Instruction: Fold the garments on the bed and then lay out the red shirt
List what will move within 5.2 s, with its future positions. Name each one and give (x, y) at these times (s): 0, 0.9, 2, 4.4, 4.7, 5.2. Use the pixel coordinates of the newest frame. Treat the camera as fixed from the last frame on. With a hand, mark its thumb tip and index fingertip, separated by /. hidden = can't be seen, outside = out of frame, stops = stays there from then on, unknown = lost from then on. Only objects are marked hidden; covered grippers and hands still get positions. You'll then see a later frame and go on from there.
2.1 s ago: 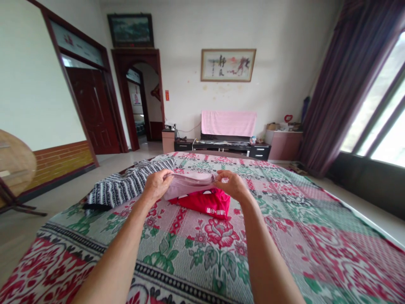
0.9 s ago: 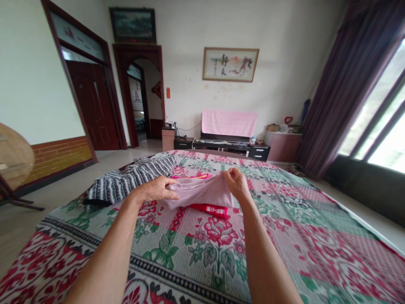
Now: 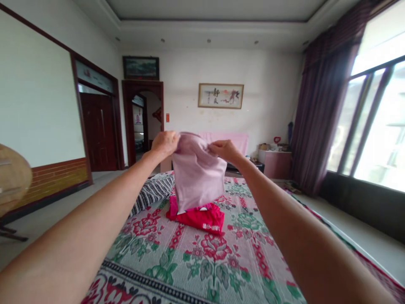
light pink shirt: (197, 171) (198, 201) (193, 176) (141, 195) stops
magenta shirt with yellow print: (173, 203) (173, 203) (173, 203) (173, 203) (173, 203) (196, 200)
left hand: (178, 137)/(178, 141) (198, 152)/(196, 155) (167, 121)/(167, 126) (106, 196)/(106, 185) (162, 198)/(163, 196) (173, 207)/(175, 206)
right hand: (212, 143)/(212, 149) (205, 155)/(200, 154) (226, 175)/(225, 181) (206, 211)/(202, 205) (211, 214)/(208, 207) (212, 213)/(209, 209)

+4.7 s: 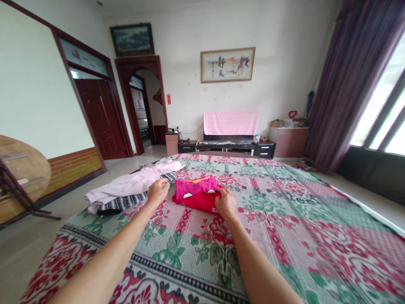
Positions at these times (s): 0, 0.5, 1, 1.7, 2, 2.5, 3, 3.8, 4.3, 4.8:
magenta shirt with yellow print: (197, 186) (199, 185) (199, 185) (200, 188) (201, 192) (201, 193) (202, 192) (200, 187) (200, 193) (199, 197)
left hand: (167, 183)/(168, 180) (180, 191)/(181, 190) (184, 188)/(188, 187) (180, 183)/(180, 184) (181, 192)/(182, 185) (183, 199)/(188, 201) (180, 206)/(181, 208) (171, 176)/(173, 175) (177, 177)/(179, 175) (180, 192)/(185, 192)
right hand: (220, 197)/(216, 190) (221, 196)/(217, 192) (217, 191)/(218, 184) (226, 184)/(222, 185) (224, 185)/(221, 197) (219, 188)/(224, 188) (231, 184)/(227, 183) (229, 177)/(226, 178) (219, 178)/(221, 181) (220, 196)/(217, 196)

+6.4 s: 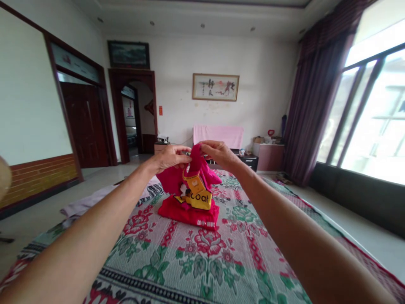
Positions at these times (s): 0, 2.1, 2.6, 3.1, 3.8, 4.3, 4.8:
magenta shirt with yellow print: (192, 179) (135, 182) (154, 178) (173, 174) (156, 179) (142, 183) (138, 191)
left hand: (192, 161)/(193, 153) (110, 171)/(104, 173) unknown
right hand: (200, 146)/(195, 152) (180, 191)/(176, 191) (194, 210)/(188, 210) (220, 186)/(220, 181) (237, 178)/(238, 173) (193, 215)/(189, 212) (195, 212)/(193, 208)

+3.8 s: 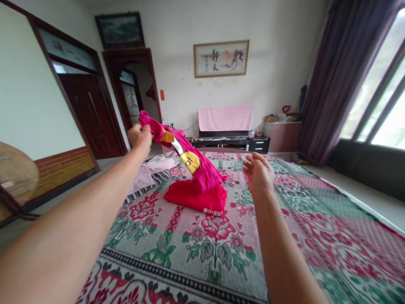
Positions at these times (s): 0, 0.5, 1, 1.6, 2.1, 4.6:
magenta shirt with yellow print: (148, 166) (133, 171) (127, 180) stops
red shirt with white lettering: (196, 197) (196, 197) (196, 197) (198, 196) (198, 197) (206, 157)
right hand: (247, 161)/(249, 155) (199, 201)/(196, 198) (202, 198)/(199, 194) (216, 191)/(217, 187) (217, 191)/(216, 190) (237, 124)/(234, 126)

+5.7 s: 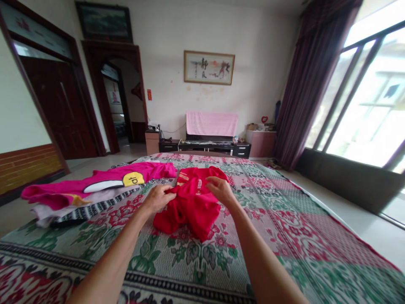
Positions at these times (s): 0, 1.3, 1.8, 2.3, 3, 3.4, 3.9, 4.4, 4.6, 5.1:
red shirt with white lettering: (192, 201) (172, 187) (190, 189) (118, 174) (120, 176) (107, 185) stops
left hand: (175, 195)/(176, 196) (146, 162)/(148, 159) (165, 169)/(165, 167) (74, 174)/(69, 175) (74, 201)/(69, 198) (153, 209)/(156, 201) (161, 212)/(163, 209) stops
right hand: (207, 186)/(204, 181) (203, 194)/(207, 199) (209, 173)/(210, 173) (183, 189)/(178, 185) (192, 201)/(186, 200) (206, 204)/(199, 202) (227, 211)/(219, 210) stops

